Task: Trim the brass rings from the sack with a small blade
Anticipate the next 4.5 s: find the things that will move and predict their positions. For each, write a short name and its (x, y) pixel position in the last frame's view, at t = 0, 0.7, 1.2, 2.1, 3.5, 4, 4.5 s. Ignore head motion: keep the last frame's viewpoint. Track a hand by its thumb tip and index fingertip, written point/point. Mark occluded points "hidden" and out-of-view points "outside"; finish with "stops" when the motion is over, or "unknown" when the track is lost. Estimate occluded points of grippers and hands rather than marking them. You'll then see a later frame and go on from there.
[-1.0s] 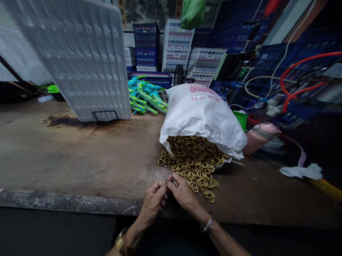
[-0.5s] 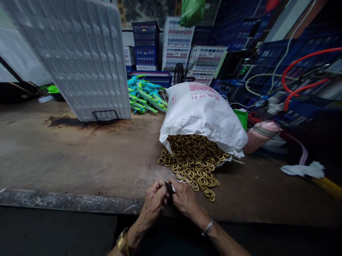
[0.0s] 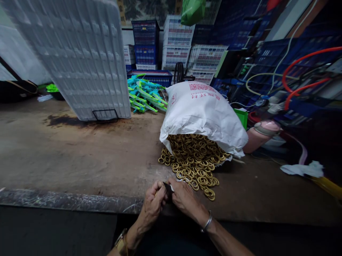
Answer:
small blade with white handle: (170, 188) (160, 161) (163, 174) (171, 175) (160, 161) (159, 160) (168, 171)
handful of brass rings: hidden (147, 197) (149, 180) (158, 183) (148, 203) (144, 197) (150, 181)
left hand: (167, 186)/(165, 195) (149, 182)/(152, 183) (153, 174)/(153, 178) (163, 178)/(163, 186) (152, 186)/(154, 190) (146, 183)/(147, 187) (156, 177)/(157, 173)
right hand: (175, 191)/(169, 188) (163, 163)/(162, 160) (163, 175)/(160, 175) (164, 175)/(166, 179) (163, 164)/(162, 161) (166, 161)/(161, 157) (162, 174)/(164, 178)

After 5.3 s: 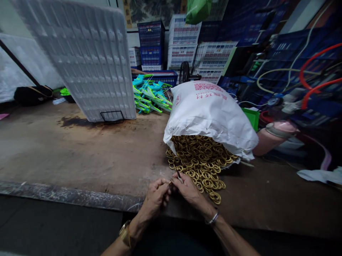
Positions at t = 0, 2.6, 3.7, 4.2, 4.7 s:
small blade with white handle: (179, 176) (185, 179) (186, 183) (177, 190) (178, 170)
handful of brass rings: hidden hidden (175, 190) (173, 193) (168, 194)
right hand: (171, 178)/(172, 183) (189, 182)/(186, 180) (180, 185)/(178, 190) (184, 197)/(176, 191) (182, 173)/(181, 166)

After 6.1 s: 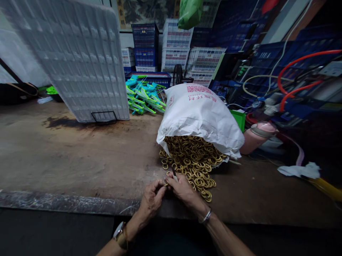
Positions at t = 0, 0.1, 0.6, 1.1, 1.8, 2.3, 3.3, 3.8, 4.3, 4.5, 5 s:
small blade with white handle: (175, 175) (173, 179) (174, 176) (175, 177) (165, 186) (168, 178) (169, 181) (171, 179) (164, 188) (167, 184) (167, 173)
handful of brass rings: (165, 185) (165, 185) (165, 185) (164, 183) (159, 187) (158, 186) (160, 190) (161, 189) (158, 191) (161, 190) (149, 199)
left hand: (166, 187)/(169, 189) (167, 187)/(168, 190) (167, 186)/(165, 189) (165, 183)/(166, 185) (162, 184)/(160, 191) (155, 180)/(158, 188) (161, 187)/(160, 190) (159, 185)/(159, 190) (160, 183)/(159, 189) (162, 186)/(160, 192) (152, 184)/(153, 189)
right hand: (166, 178)/(168, 182) (165, 180)/(168, 184) (167, 176)/(171, 184) (169, 178)/(168, 185) (173, 186)/(168, 183) (160, 182)/(159, 191) (161, 181)/(163, 188) (165, 180)/(164, 187) (171, 193)/(163, 189) (173, 189)/(166, 185) (173, 176)/(172, 174)

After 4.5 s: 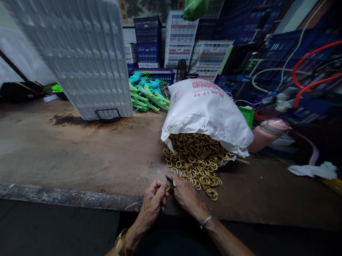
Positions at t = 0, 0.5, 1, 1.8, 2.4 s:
small blade with white handle: (172, 181) (172, 171) (173, 173) (174, 179) (168, 185)
handful of brass rings: (166, 188) (154, 196) (155, 194) (161, 193) (159, 190)
left hand: (167, 184)/(165, 190) (157, 182)/(158, 187) (160, 180)/(159, 182) (165, 182)/(165, 187) (164, 181)/(163, 187)
right hand: (178, 187)/(171, 183) (178, 173)/(176, 172) (176, 176)/(173, 175) (167, 177)/(168, 184) (175, 190)/(166, 186)

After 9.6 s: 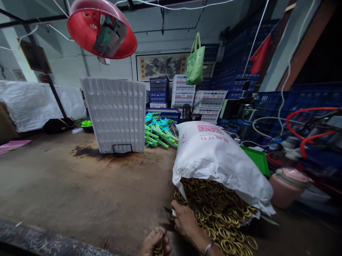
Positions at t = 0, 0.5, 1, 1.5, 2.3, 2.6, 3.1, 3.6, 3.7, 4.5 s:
small blade with white handle: (170, 211) (179, 228) (184, 224) (186, 223) (177, 236) (179, 226) (178, 225) (178, 225) (180, 225) (183, 226)
handful of brass rings: (160, 247) (165, 240) (174, 236) (174, 233) (170, 239) (172, 240) (163, 250) (161, 248) (164, 249) (171, 238)
right hand: (179, 218)/(172, 212) (173, 225)/(174, 231) (176, 224)/(179, 234) (178, 222)/(178, 233) (186, 243)/(178, 238) (189, 234)/(182, 230) (184, 229)/(181, 224) (185, 231)/(179, 226) (185, 233)/(178, 227) (176, 224)/(177, 235)

